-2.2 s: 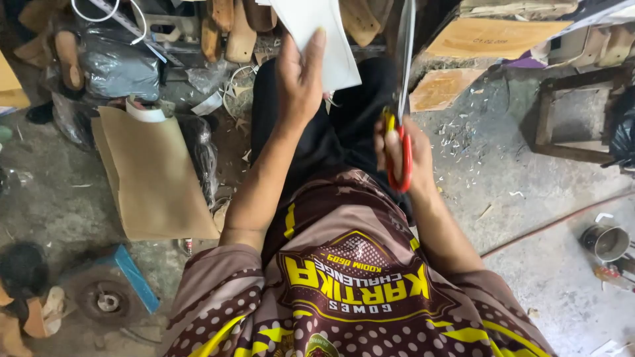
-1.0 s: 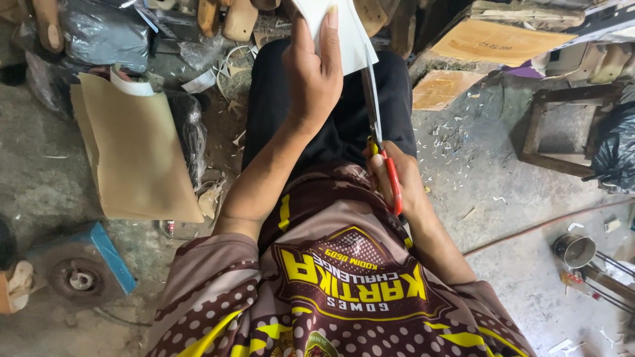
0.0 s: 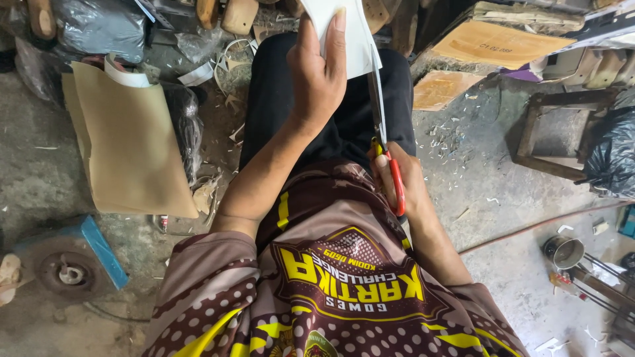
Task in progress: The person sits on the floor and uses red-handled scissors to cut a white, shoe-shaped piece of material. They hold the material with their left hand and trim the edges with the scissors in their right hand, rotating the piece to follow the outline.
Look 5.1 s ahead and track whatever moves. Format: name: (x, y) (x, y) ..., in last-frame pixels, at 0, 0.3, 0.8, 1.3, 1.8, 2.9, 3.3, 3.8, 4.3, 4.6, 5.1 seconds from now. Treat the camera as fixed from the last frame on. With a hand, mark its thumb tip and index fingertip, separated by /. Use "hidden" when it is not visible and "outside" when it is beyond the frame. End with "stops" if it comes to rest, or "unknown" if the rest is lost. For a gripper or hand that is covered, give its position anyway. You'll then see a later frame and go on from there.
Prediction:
red-handled scissors: (383, 139) (383, 138) (391, 133) (390, 132) (393, 133) (390, 138) (392, 138) (394, 137) (395, 135) (400, 135) (404, 139)
white shoe-shaped insole sheet: (345, 30) (344, 32) (359, 42) (356, 43) (362, 53) (354, 60) (355, 64) (359, 69) (363, 74) (366, 79) (369, 81)
left hand: (340, 26)/(334, 10) (340, 28)/(335, 23) (358, 45)/(354, 40) (356, 48)/(351, 44) (366, 64)/(363, 53) (356, 20)/(333, 52) (356, 32)/(355, 47) (362, 45)/(367, 47) (367, 54)/(372, 53) (370, 62)/(372, 59) (374, 72)/(365, 90)
right hand: (377, 154)/(372, 163) (378, 156)/(376, 167) (388, 155)/(376, 162) (385, 157)/(382, 167) (386, 155)/(382, 162) (385, 164)/(379, 168) (390, 163)/(379, 166) (390, 162)/(380, 165) (388, 163)/(382, 170) (389, 157)/(386, 174) (385, 152)/(387, 168)

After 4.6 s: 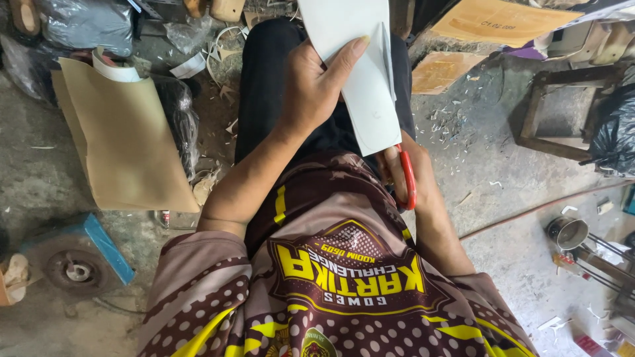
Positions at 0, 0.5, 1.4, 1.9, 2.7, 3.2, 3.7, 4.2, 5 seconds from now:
red-handled scissors: (397, 124) (402, 127) (411, 119) (412, 112) (411, 109) (409, 109) (407, 112) (392, 119) (397, 113)
white shoe-shaped insole sheet: (359, 65) (362, 68) (371, 71) (373, 74) (373, 81) (372, 87) (370, 92) (357, 83) (364, 87)
left hand: (362, 47)/(365, 43) (367, 58)/(359, 77) (365, 37)/(353, 61) (366, 50)/(356, 76) (370, 59)/(361, 79) (371, 66)/(347, 98) (368, 70)/(351, 91) (361, 53)/(365, 47) (362, 48)/(364, 35)
right hand: (386, 147)/(384, 164) (382, 142)/(385, 158) (412, 147)/(415, 157) (423, 154)/(428, 163) (425, 162)/(433, 169) (397, 143)/(411, 152) (399, 148)/(413, 156) (371, 149)/(380, 150) (385, 149)/(408, 156)

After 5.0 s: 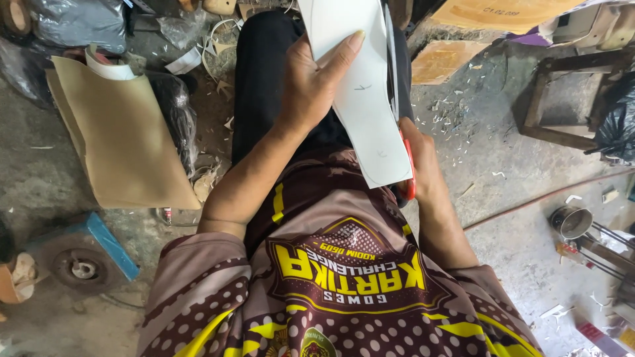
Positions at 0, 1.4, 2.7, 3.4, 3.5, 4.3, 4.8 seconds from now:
white shoe-shaped insole sheet: (360, 81) (361, 85) (351, 83) (357, 90) (358, 90) (359, 99) (357, 100)
left hand: (357, 42)/(359, 27) (359, 50)/(362, 31) (351, 47)/(357, 60) (360, 53)/(362, 34) (360, 54)/(361, 33) (367, 62)/(372, 51) (364, 62)/(369, 53)
right hand: (383, 145)/(408, 151) (386, 143)/(407, 148) (392, 137)/(400, 148) (395, 140)/(398, 152) (395, 139)/(399, 151) (395, 138)/(401, 147) (397, 134)/(399, 149)

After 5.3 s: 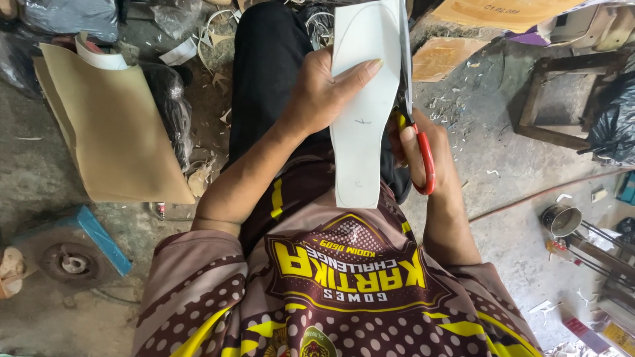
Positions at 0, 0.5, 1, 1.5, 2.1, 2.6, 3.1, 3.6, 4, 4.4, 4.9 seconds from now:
red-handled scissors: (408, 104) (405, 102) (407, 100) (412, 99) (414, 109) (414, 112) (418, 100) (410, 87) (408, 93) stops
white shoe-shaped insole sheet: (364, 103) (357, 105) (354, 100) (343, 101) (319, 105) (302, 104) (326, 72) (341, 13) (315, 21) (324, 29) (324, 27)
left hand: (375, 68)/(378, 74) (376, 47)/(379, 42) (375, 42)/(384, 29) (380, 47)/(370, 59) (375, 65)/(341, 69) (364, 80)/(358, 82) (321, 7)/(325, 40) (367, 82)/(377, 30) (395, 35)/(394, 21) (397, 61)/(401, 36) (391, 69)/(394, 43)
right hand: (405, 129)/(400, 144) (400, 129)/(395, 138) (404, 120)/(395, 135) (407, 122)/(403, 134) (412, 134)/(405, 137) (416, 143)/(419, 144) (419, 127)/(408, 134) (408, 110)/(386, 114) (402, 117)/(380, 116) (409, 121)/(384, 114) (407, 127)/(389, 126)

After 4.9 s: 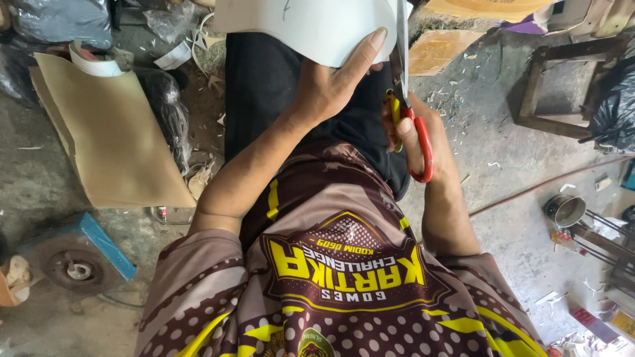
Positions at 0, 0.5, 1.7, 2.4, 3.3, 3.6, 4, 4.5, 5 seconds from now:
red-handled scissors: (403, 91) (402, 96) (402, 101) (404, 102) (400, 106) (399, 105) (398, 104) (398, 103) (392, 104)
white shoe-shaped insole sheet: (313, 24) (321, 22) (337, 34) (336, 41) (338, 54) (336, 56) (335, 59) (338, 63) (335, 67)
left hand: (383, 64)/(384, 37) (361, 46)/(350, 19) (333, 24)/(328, 37) (336, 33)/(333, 37) (332, 25)/(323, 51) (331, 23)/(335, 33) (335, 28)/(320, 59) (342, 36)/(339, 52) (327, 21)/(324, 34)
right hand: (399, 122)/(383, 122) (402, 125)/(392, 131) (402, 127)/(393, 136) (399, 127)/(414, 142) (397, 132)/(407, 146) (394, 132)/(416, 148) (391, 131)/(414, 145) (391, 131)/(408, 142) (388, 134)/(400, 140)

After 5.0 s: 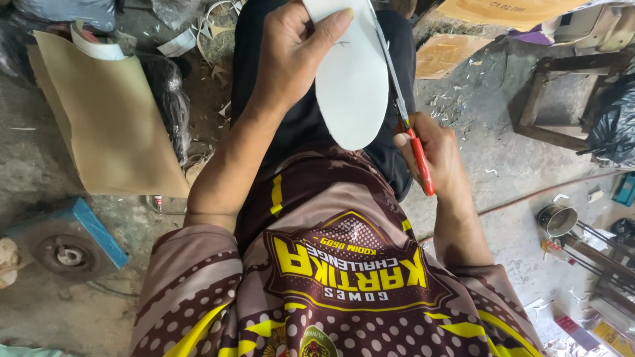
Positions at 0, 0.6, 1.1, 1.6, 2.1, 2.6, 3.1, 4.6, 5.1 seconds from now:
red-handled scissors: (402, 106) (401, 105) (403, 104) (401, 106) (406, 115) (408, 118) (404, 116) (408, 98) (413, 97)
white shoe-shaped insole sheet: (350, 65) (354, 73) (357, 78) (360, 81) (365, 87) (367, 91) (365, 88) (363, 101) (354, 94)
left hand: (346, 17)/(341, 30) (355, 32)/(355, 41) (360, 40)/(351, 59) (353, 29)/(358, 15) (362, 42)/(365, 49) (367, 48)/(370, 60) (346, 25)/(349, 12) (376, 49)/(369, 60) (379, 45)/(347, 60)
right hand: (397, 135)/(408, 142) (394, 134)/(408, 141) (396, 132)/(415, 141) (393, 134)/(404, 140) (401, 137)/(407, 145) (396, 134)/(408, 144) (398, 136)/(410, 147) (401, 122)/(412, 138) (408, 116)/(402, 126)

